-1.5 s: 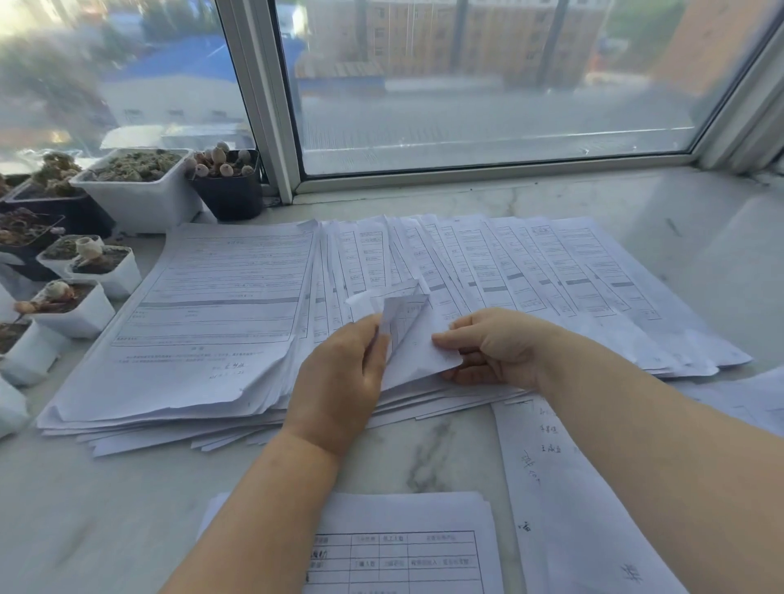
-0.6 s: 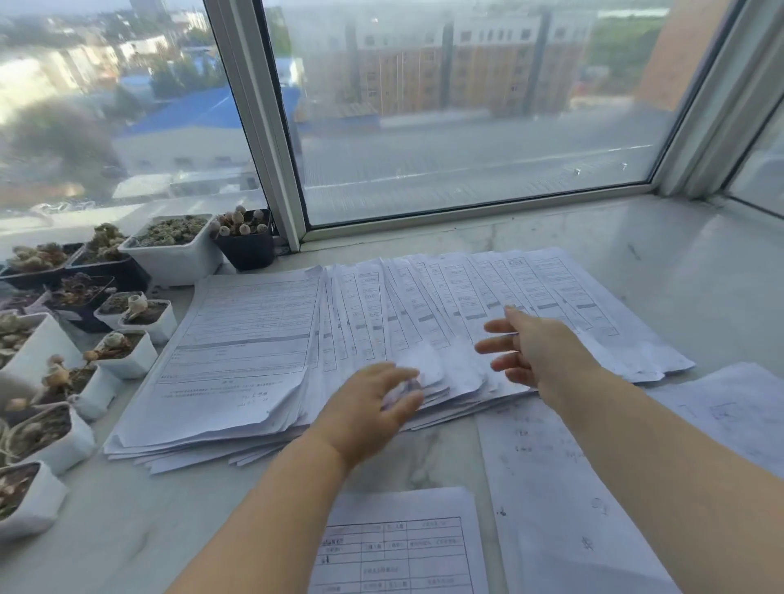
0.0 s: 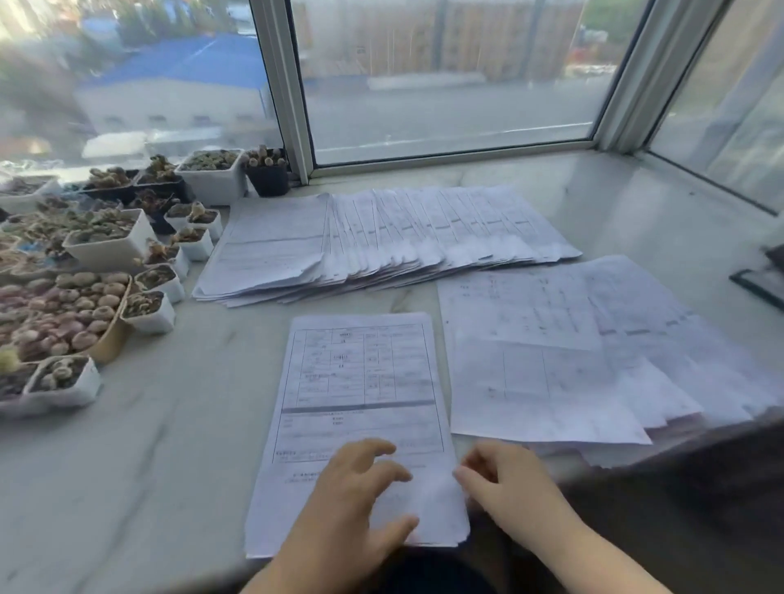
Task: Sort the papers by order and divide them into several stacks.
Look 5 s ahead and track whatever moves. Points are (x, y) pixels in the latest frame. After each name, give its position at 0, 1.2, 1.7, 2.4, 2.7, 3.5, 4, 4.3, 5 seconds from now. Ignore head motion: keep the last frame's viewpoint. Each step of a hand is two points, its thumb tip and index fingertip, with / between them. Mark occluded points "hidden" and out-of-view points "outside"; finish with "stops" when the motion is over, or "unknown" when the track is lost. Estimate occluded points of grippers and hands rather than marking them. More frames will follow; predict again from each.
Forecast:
printed form sheet: (359, 416) (359, 410) (355, 407) (663, 258) (657, 240) (609, 276) stops
left hand: (423, 522)/(418, 480) (395, 514)/(413, 507) (390, 532)/(420, 516) (643, 429)/(633, 385) (696, 425)/(676, 390) (716, 432)/(671, 398) (666, 398)/(658, 410) (672, 379)/(654, 408) (728, 418)/(664, 413)
right hand: (452, 470)/(464, 485) (448, 519)/(446, 533) (421, 474)/(418, 489) outside outside/(780, 322) (755, 363)/(747, 351) (753, 361)/(747, 351) (754, 359)/(750, 354) (749, 358)/(726, 345)

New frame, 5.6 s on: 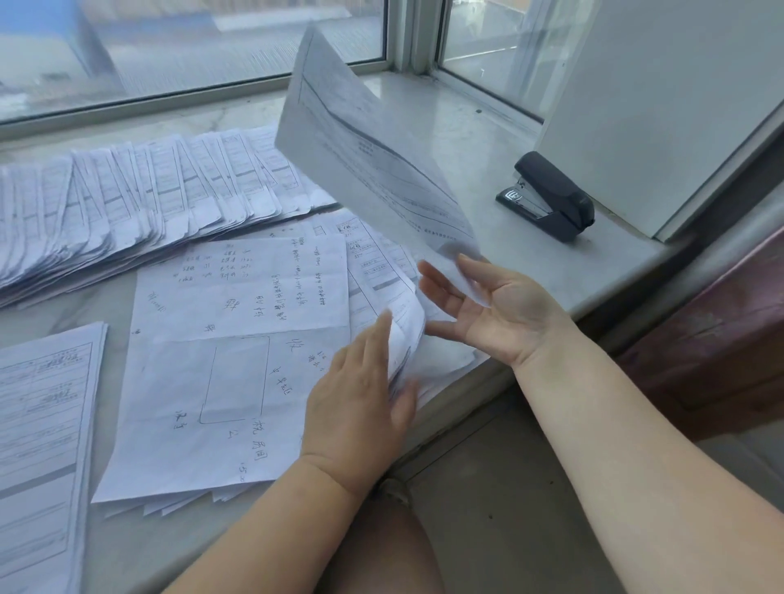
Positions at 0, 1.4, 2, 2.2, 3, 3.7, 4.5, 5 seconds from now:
printed form sheet: (374, 165) (440, 274) hidden hidden hidden hidden hidden hidden
printed form sheet: (39, 472) (39, 472) (39, 472) (39, 472) (62, 462) (55, 467) (49, 468) (180, 271)
left hand: (413, 386)/(386, 314) (361, 362)/(376, 301) (62, 541)/(80, 499) outside outside outside outside outside
right hand: (448, 260)/(436, 255) (433, 325)/(419, 321) (201, 518)/(207, 553) outside outside outside outside (71, 344)/(70, 349)

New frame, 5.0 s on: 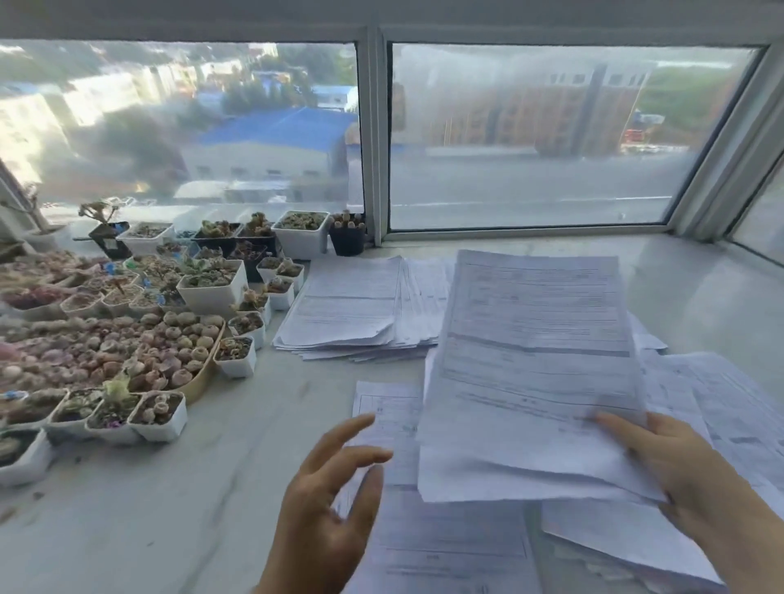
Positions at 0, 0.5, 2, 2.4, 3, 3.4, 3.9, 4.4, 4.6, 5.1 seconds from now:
printed form sheet: (535, 367) hidden hidden hidden (462, 290) (392, 313) (407, 326) (409, 334) stops
printed form sheet: (514, 481) (534, 396) stops

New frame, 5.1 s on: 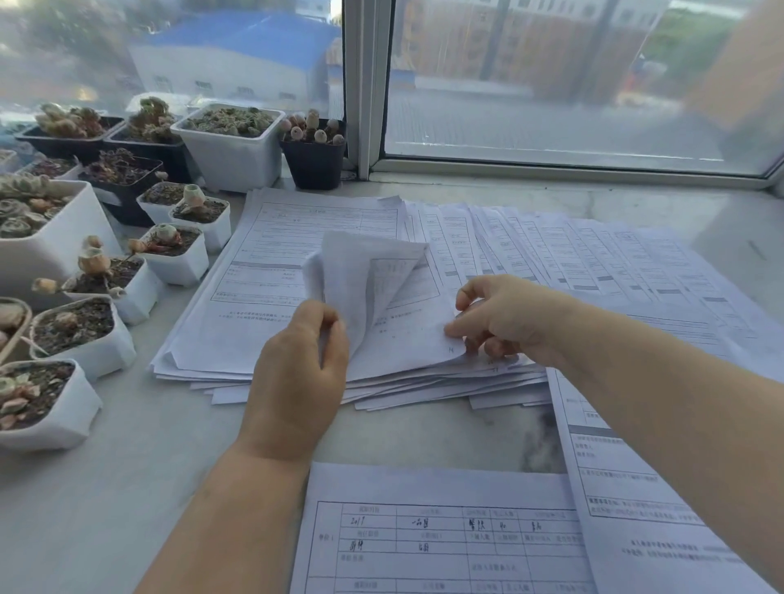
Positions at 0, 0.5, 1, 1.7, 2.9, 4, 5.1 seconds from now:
printed form sheet: (410, 321) (404, 298) hidden hidden hidden hidden hidden
printed form sheet: (631, 472) (631, 472) (631, 472) (665, 459) (392, 285) hidden hidden
left hand: (336, 322)/(337, 331) (384, 340)/(379, 321) (341, 333)/(316, 306) (339, 339)/(316, 350) (275, 294)/(276, 311) (358, 370)/(388, 339) unknown
right hand: (448, 336)/(459, 313) (410, 292)/(421, 272) outside (778, 557)/outside (470, 302)/(459, 301) (492, 305)/(480, 309) outside

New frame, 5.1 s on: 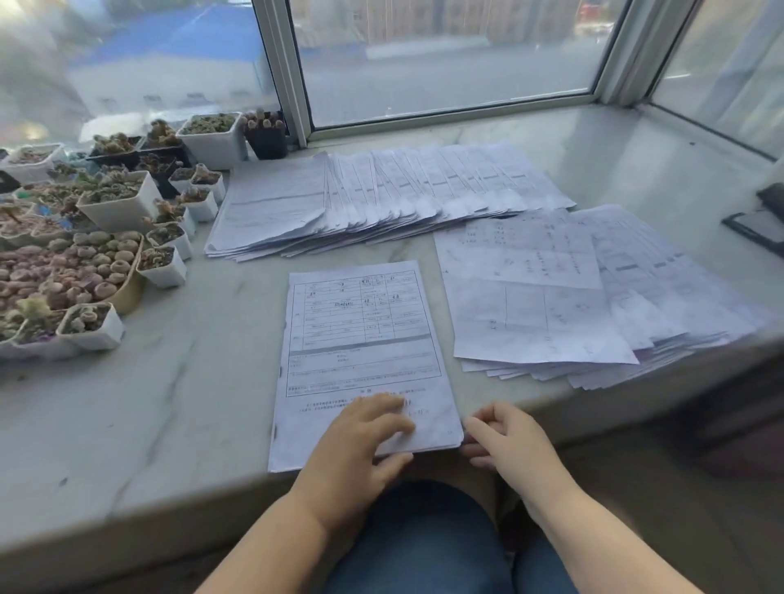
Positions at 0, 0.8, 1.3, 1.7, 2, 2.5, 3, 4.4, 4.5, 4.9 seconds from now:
printed form with handwriting: (361, 353) (361, 350) (362, 350) (362, 349) (362, 349) (362, 350) (432, 223) (341, 138) (339, 136) (354, 146)
left hand: (413, 455)/(415, 429) (392, 418)/(401, 423) (396, 436)/(397, 444) (413, 435)/(405, 437) (385, 405)/(381, 419) (389, 435)/(403, 421) (318, 266)/(316, 241) (338, 217)/(331, 203) (339, 212)/(327, 196) (319, 222)/(332, 209)
right hand: (464, 422)/(467, 430) (449, 395)/(448, 392) (430, 383)/(433, 403) (428, 398)/(440, 413) (437, 395)/(436, 410) (424, 355)/(420, 386) (487, 261)/(470, 248) (357, 178)/(346, 173) (356, 177)/(346, 169) (369, 179)/(361, 176)

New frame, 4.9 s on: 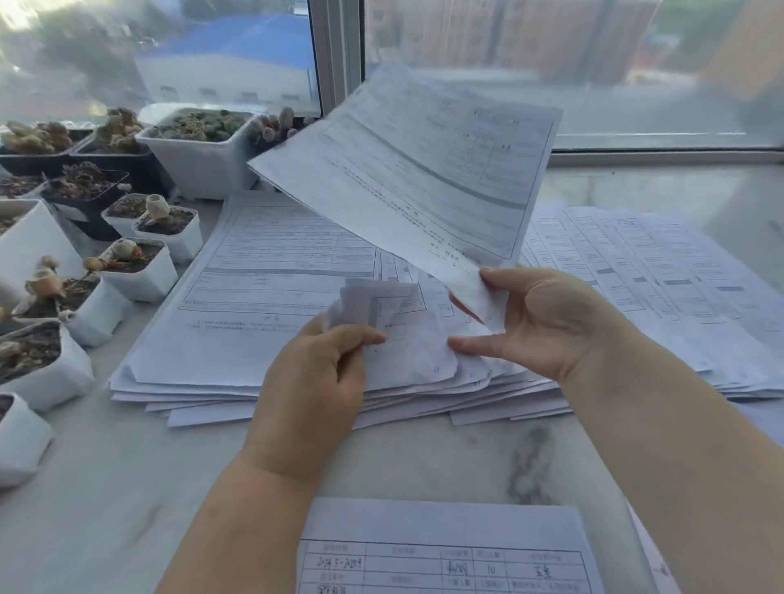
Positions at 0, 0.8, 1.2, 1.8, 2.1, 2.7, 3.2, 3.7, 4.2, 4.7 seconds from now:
printed form with handwriting: (423, 184) (407, 203) (441, 182) (409, 250) (375, 287) (396, 328) (394, 327) hidden hidden hidden
left hand: (358, 348)/(388, 327) (367, 341)/(359, 376) (367, 367)/(367, 278) (252, 300)/(270, 325) (306, 313)/(314, 274) (366, 344)/(359, 307) (343, 328)/(345, 365) (409, 391)/(399, 362) outside/(565, 578) unknown
right hand: (473, 274)/(453, 261) (467, 289)/(448, 278) (476, 277)/(463, 261) (510, 289)/(489, 284) (385, 306)/(394, 315) (379, 296)/(389, 321) (397, 301)/(398, 320) (517, 328)/(504, 314) outside unknown

